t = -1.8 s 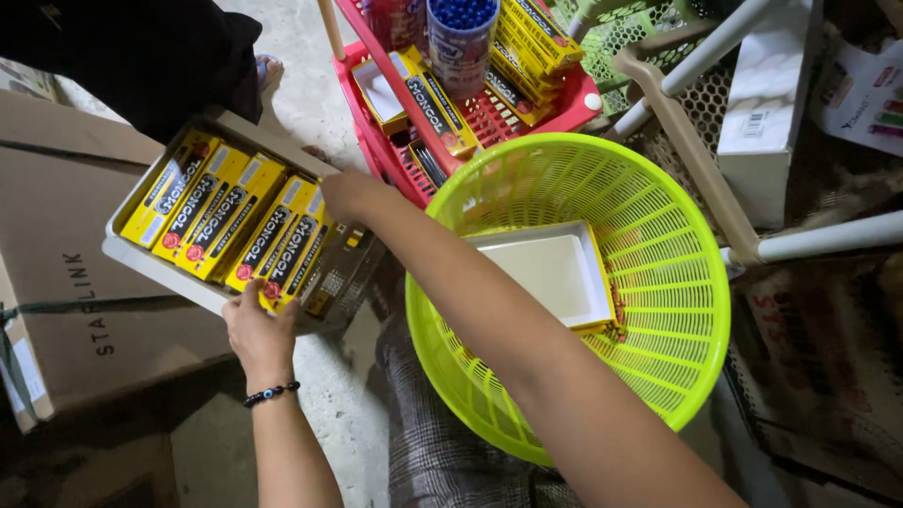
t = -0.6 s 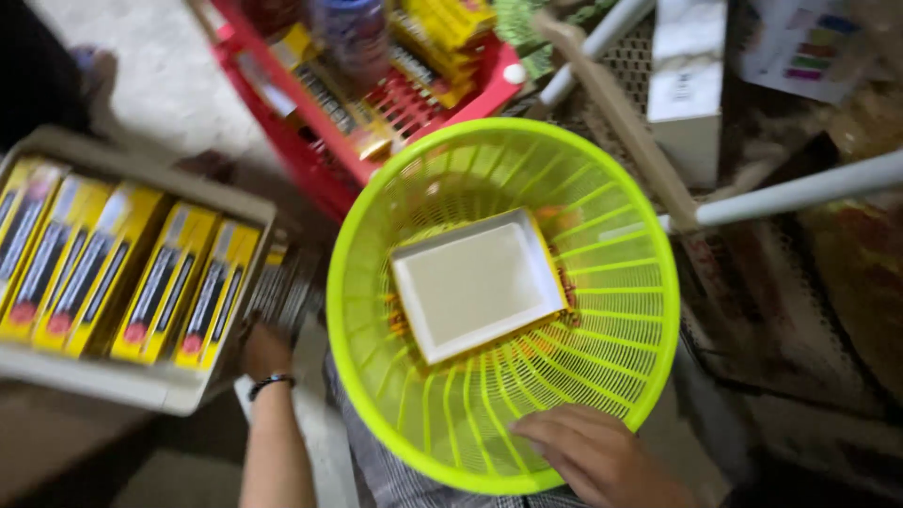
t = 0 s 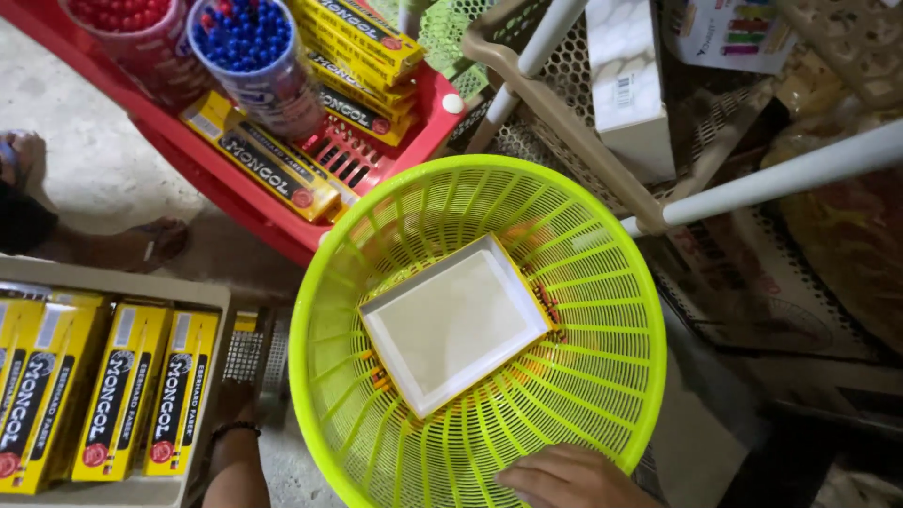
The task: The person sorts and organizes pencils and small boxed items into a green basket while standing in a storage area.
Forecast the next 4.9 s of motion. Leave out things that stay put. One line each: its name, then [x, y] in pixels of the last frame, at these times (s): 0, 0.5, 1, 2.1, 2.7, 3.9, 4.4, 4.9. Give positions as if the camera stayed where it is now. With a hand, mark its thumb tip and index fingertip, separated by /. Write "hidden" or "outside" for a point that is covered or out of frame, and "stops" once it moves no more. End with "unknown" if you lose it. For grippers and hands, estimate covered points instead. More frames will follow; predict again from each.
open yellow Mongol pencil box: hidden hidden outside [485, 247] [475, 259] [465, 244] [479, 252] [475, 250]
left hand: [236, 370]/[234, 369] [272, 423]/[266, 412] outside/[306, 497] [474, 239]/[468, 220] [462, 235]/[450, 215] [461, 239]/[451, 209] [471, 243]/[465, 232] [467, 248]/[459, 236]
right hand: [519, 496]/[504, 475] outside/[504, 487] [567, 427]/[557, 407] [492, 211]/[493, 194] [487, 249]/[480, 225] [517, 259]/[509, 243] [513, 364]/[499, 349] [526, 377]/[515, 368]

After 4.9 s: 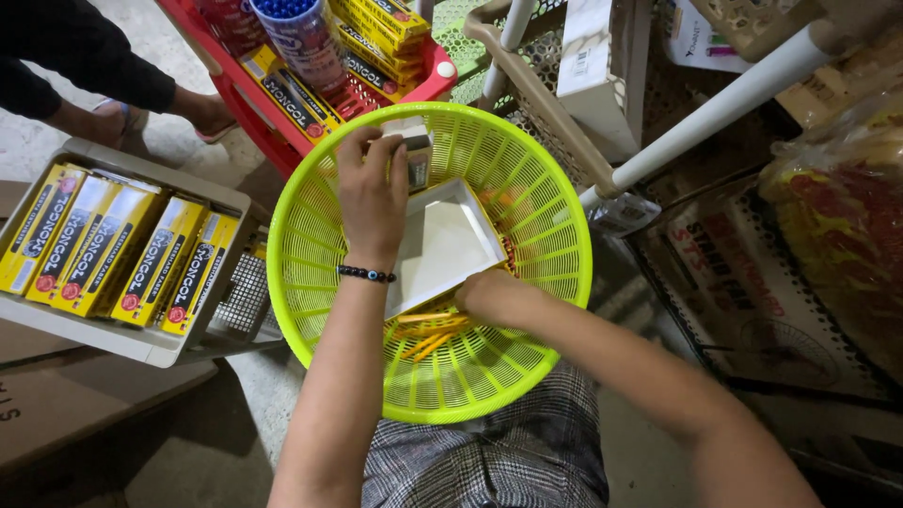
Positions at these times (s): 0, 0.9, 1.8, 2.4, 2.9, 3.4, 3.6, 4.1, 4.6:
open yellow Mongol pencil box: [411, 155] [416, 157] [394, 167] [405, 158] [418, 153] [422, 147] [424, 166] [437, 213] [431, 212]
yellow pencil: hidden [466, 164] [392, 144] hidden hidden hidden hidden hidden hidden
yellow pencil: hidden hidden hidden hidden hidden hidden [451, 306] [533, 276] [511, 275]
left hand: [404, 151]/[398, 140] [403, 156]/[393, 119] [397, 154]/[382, 128] [397, 159]/[390, 139] [405, 159]/[402, 141] [416, 151]/[407, 127] [414, 176]/[411, 156] [430, 258]/[433, 241] [440, 286]/[434, 272]
right hand: [476, 314]/[470, 308] [509, 180]/[509, 162] [404, 155]/[405, 134] [415, 160]/[412, 144] [475, 306]/[471, 302] [484, 310]/[484, 306] [497, 309]/[497, 296] [577, 306]/[575, 282] [546, 311]/[549, 289]

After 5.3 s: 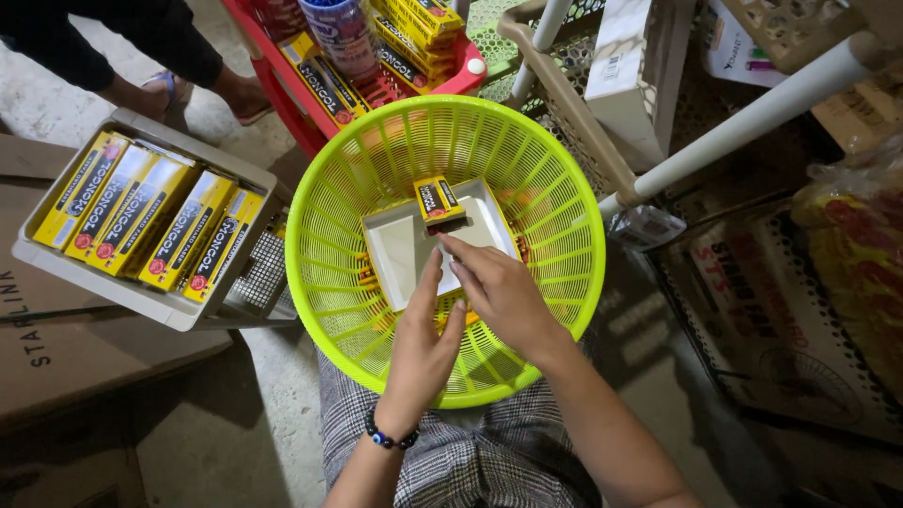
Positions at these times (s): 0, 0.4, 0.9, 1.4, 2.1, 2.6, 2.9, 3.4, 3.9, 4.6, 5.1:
yellow pencil: hidden hidden hidden [450, 308] [499, 323] [496, 323] [476, 299] [449, 259] hidden hidden hidden
left hand: [464, 305]/[434, 249] [442, 344]/[437, 346] [445, 349]/[442, 347] [411, 308]/[408, 302] [487, 345]/[484, 313] [516, 372]/[492, 307] [498, 346]/[472, 286] [472, 323]/[449, 272] [457, 319]/[442, 274] [457, 358]/[453, 360] [460, 356]/[457, 361]
right hand: [454, 272]/[442, 233] [493, 301]/[480, 299] [489, 310]/[483, 304] [495, 329]/[497, 317] [562, 380]/[571, 370] [520, 389]/[530, 365] [496, 359]/[502, 336] [466, 314]/[469, 280] [472, 285]/[465, 261] [469, 314]/[471, 311] [474, 315]/[472, 312]

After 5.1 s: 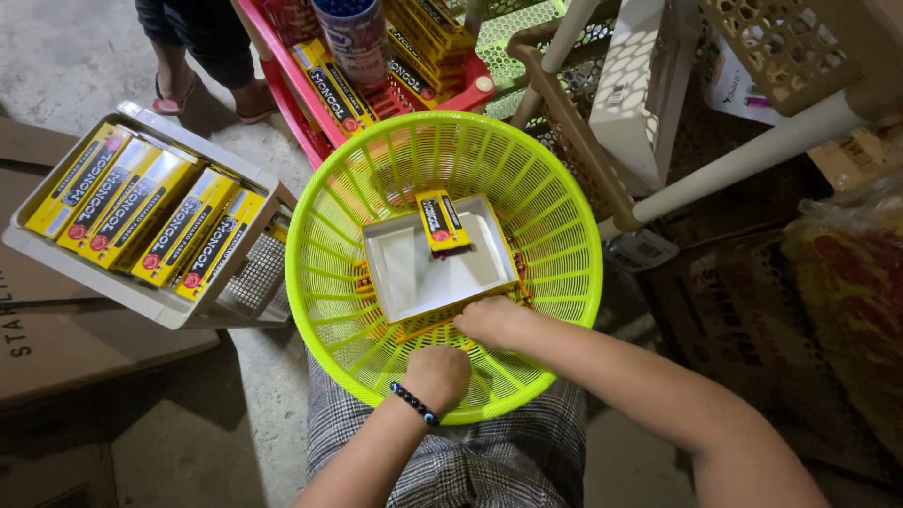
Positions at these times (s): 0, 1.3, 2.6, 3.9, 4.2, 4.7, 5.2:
yellow pencil: hidden hidden hidden hidden [466, 317] [534, 352] [511, 324]
left hand: [456, 370]/[453, 375] [526, 392]/[512, 379] [461, 287]/[451, 275] [437, 356]/[434, 351] [440, 349]/[418, 343] [520, 388]/[508, 338] [520, 396]/[512, 349]
right hand: [472, 329]/[470, 326] [477, 309]/[475, 287] [476, 277]/[468, 263] [489, 327]/[475, 315] [511, 325]/[509, 316] [573, 431]/[571, 390] [535, 404]/[538, 364]

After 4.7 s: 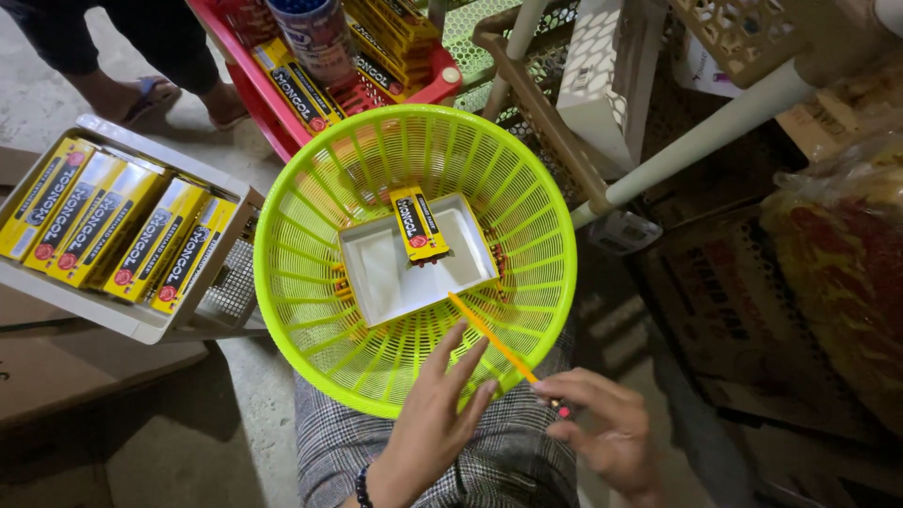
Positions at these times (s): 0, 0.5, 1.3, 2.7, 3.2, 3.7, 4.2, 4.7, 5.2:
open yellow Mongol pencil box: [418, 224] [418, 224] [418, 224] [418, 224] [418, 224] [418, 224] [418, 224] [409, 247] [418, 219]
yellow pencil: [505, 350] [480, 324] [454, 289] hidden hidden hidden hidden hidden hidden
yellow pencil: hidden hidden hidden hidden hidden hidden [482, 309] [458, 239] [498, 253]
left hand: [494, 387]/[481, 338] [492, 396]/[483, 349] [478, 361]/[456, 304] [440, 366]/[419, 371] [482, 362]/[462, 352] [495, 360]/[511, 325] [416, 287]/[415, 283] [407, 270]/[372, 243] [412, 221]/[394, 208]
right hand: [546, 428]/[542, 387] [507, 403]/[507, 363] [471, 333]/[469, 304] [494, 318]/[484, 315] [513, 333]/[515, 332] [505, 368]/[501, 346] [474, 319]/[477, 302] [442, 246]/[452, 241] [449, 226]/[443, 217]

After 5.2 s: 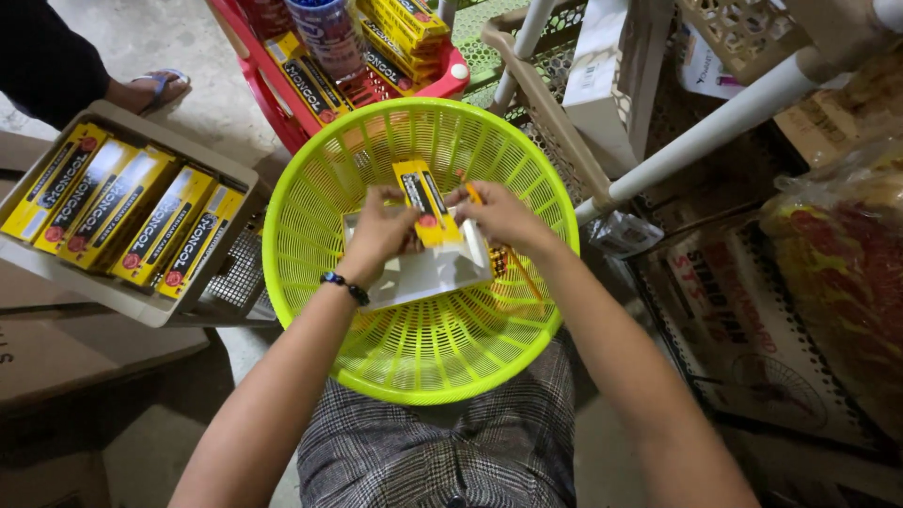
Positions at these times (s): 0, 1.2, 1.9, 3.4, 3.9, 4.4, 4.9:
open yellow Mongol pencil box: [426, 205] [408, 124] stops
shallow white and yellow cardboard tray: [419, 260] [420, 241] stops
yellow pencil: [504, 243] [457, 131] [410, 7] hidden hidden hidden hidden
left hand: [419, 209]/[401, 196] [401, 143]/[372, 115] outside [390, 76]/[401, 54] [395, 98]/[406, 68] [463, 351]/[453, 342] [453, 334]/[449, 298]
right hand: [456, 215]/[450, 206] [451, 121]/[446, 121] outside [421, 70]/[421, 53] [430, 87]/[424, 71] [515, 251]/[511, 251] [525, 271]/[517, 270]

